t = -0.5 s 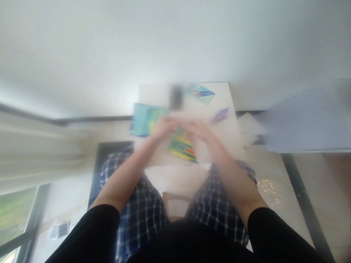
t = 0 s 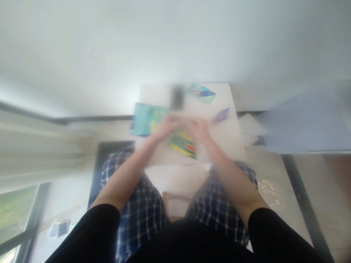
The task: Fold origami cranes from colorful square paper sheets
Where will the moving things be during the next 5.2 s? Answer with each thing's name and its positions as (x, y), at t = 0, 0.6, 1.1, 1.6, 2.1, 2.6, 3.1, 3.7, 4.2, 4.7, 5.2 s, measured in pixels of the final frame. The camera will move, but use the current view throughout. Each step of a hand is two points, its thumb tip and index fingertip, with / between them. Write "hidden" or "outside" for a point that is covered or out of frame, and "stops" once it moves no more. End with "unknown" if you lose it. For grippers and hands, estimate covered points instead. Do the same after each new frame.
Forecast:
green and yellow patterned origami paper: (184, 141) (186, 138) (187, 138) (190, 139) (189, 139) (189, 138) (189, 139) (179, 129) (171, 120) (178, 120) (178, 127)
left hand: (183, 123)/(182, 124) (184, 128)/(183, 129) (183, 129)/(183, 130) (181, 119)/(182, 118) (178, 121)/(180, 123) (179, 120)/(180, 121) (181, 121)/(181, 121) (167, 109)/(166, 111) unknown
right hand: (185, 120)/(183, 124) (189, 117)/(186, 116) (190, 116)/(186, 116) (188, 121)/(186, 125) (184, 123)/(183, 128) (184, 123)/(182, 127) (185, 123)/(182, 126) (185, 123)/(183, 127) (196, 119)/(198, 125) (207, 106)/(198, 115) (189, 128)/(185, 128)

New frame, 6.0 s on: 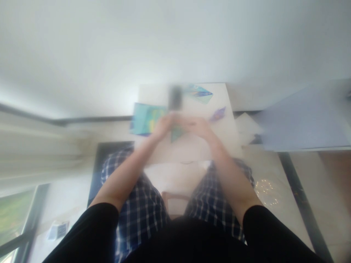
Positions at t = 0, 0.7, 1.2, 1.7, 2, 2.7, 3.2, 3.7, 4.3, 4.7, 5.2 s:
green and yellow patterned origami paper: (178, 130) (178, 131) (178, 132) (179, 128) (177, 125) (180, 119) (181, 118) (188, 126) (188, 128) (185, 125) (178, 122)
left hand: (175, 115)/(179, 118) (177, 119)/(179, 122) (176, 119)/(179, 122) (175, 118)/(178, 117) (172, 114)/(175, 113) (176, 119)/(176, 112) (176, 115)/(177, 113) (176, 119)/(174, 121) (178, 122)/(179, 120) (177, 124)/(180, 120) (172, 113)/(177, 116)
right hand: (183, 127)/(180, 126) (181, 127)/(181, 127) (180, 127)/(180, 124) (183, 122)/(184, 121) (185, 122)/(183, 120) (188, 118)/(189, 117) (191, 118)/(190, 115) (191, 120)/(189, 119) (191, 121)/(190, 123) (191, 117)/(187, 119) (185, 120)/(185, 120)

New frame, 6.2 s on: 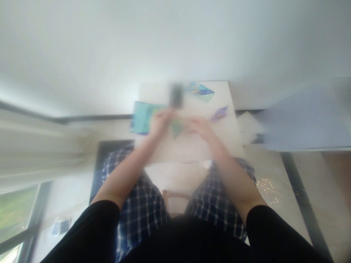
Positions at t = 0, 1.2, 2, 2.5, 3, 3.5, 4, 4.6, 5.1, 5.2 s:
green and yellow patterned origami paper: (178, 125) (186, 121) (185, 122) (184, 124) (182, 120) (183, 114) (184, 113) (186, 109) (188, 111) (188, 112)
left hand: (171, 111)/(174, 115) (172, 114)/(177, 116) (179, 119)/(179, 120) (176, 116)/(176, 120) (174, 114)/(174, 118) (171, 115)/(170, 121) (172, 115)/(171, 118) (168, 116)/(168, 117) stops
right hand: (183, 122)/(183, 122) (193, 114)/(190, 116) (188, 118)/(187, 121) (186, 120)/(188, 127) (193, 122)/(191, 128) (194, 116)/(197, 126) (196, 117)/(199, 126) (199, 116)/(197, 120) (195, 115)/(196, 117) (194, 115)/(197, 117)

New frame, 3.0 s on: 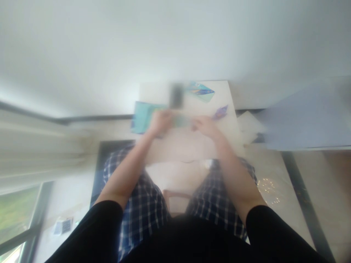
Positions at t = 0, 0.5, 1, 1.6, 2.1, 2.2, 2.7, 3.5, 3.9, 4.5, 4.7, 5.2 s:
green and yellow patterned origami paper: (182, 120) (183, 114) (185, 113) (186, 109) (188, 111) (188, 112) (181, 119) (176, 120) (175, 119) (176, 120) (176, 120) (180, 119)
left hand: (175, 113)/(174, 118) (172, 115)/(170, 121) (172, 114)/(171, 118) (169, 116)/(169, 117) (170, 118)/(172, 115) (170, 118)/(171, 116) (177, 116)/(177, 119) (172, 134)/(178, 118) (171, 134)/(176, 119) (171, 134)/(174, 123) (171, 134)/(174, 124) (168, 136)/(175, 119)
right hand: (193, 122)/(191, 127) (194, 116)/(198, 125) (196, 117)/(200, 125) (199, 115)/(198, 119) (195, 115)/(197, 117) (195, 115)/(197, 117) (188, 121)/(186, 121) (186, 124)/(181, 115) (186, 123)/(181, 115) (186, 124)/(181, 118) (186, 125)/(181, 119) (190, 121)/(182, 114)

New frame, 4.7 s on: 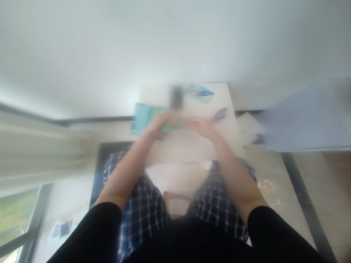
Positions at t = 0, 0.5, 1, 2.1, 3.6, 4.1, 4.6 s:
green and yellow patterned origami paper: (176, 121) (180, 120) (181, 123) (179, 119) (185, 126) stops
left hand: (171, 136)/(174, 125) (168, 137)/(175, 121) (176, 132)/(178, 122) (175, 115)/(177, 114) (182, 119)/(179, 123) stops
right hand: (186, 126)/(181, 120) (190, 122)/(182, 116) (191, 125)/(183, 118) (187, 122)/(188, 107) (192, 114)/(191, 118) stops

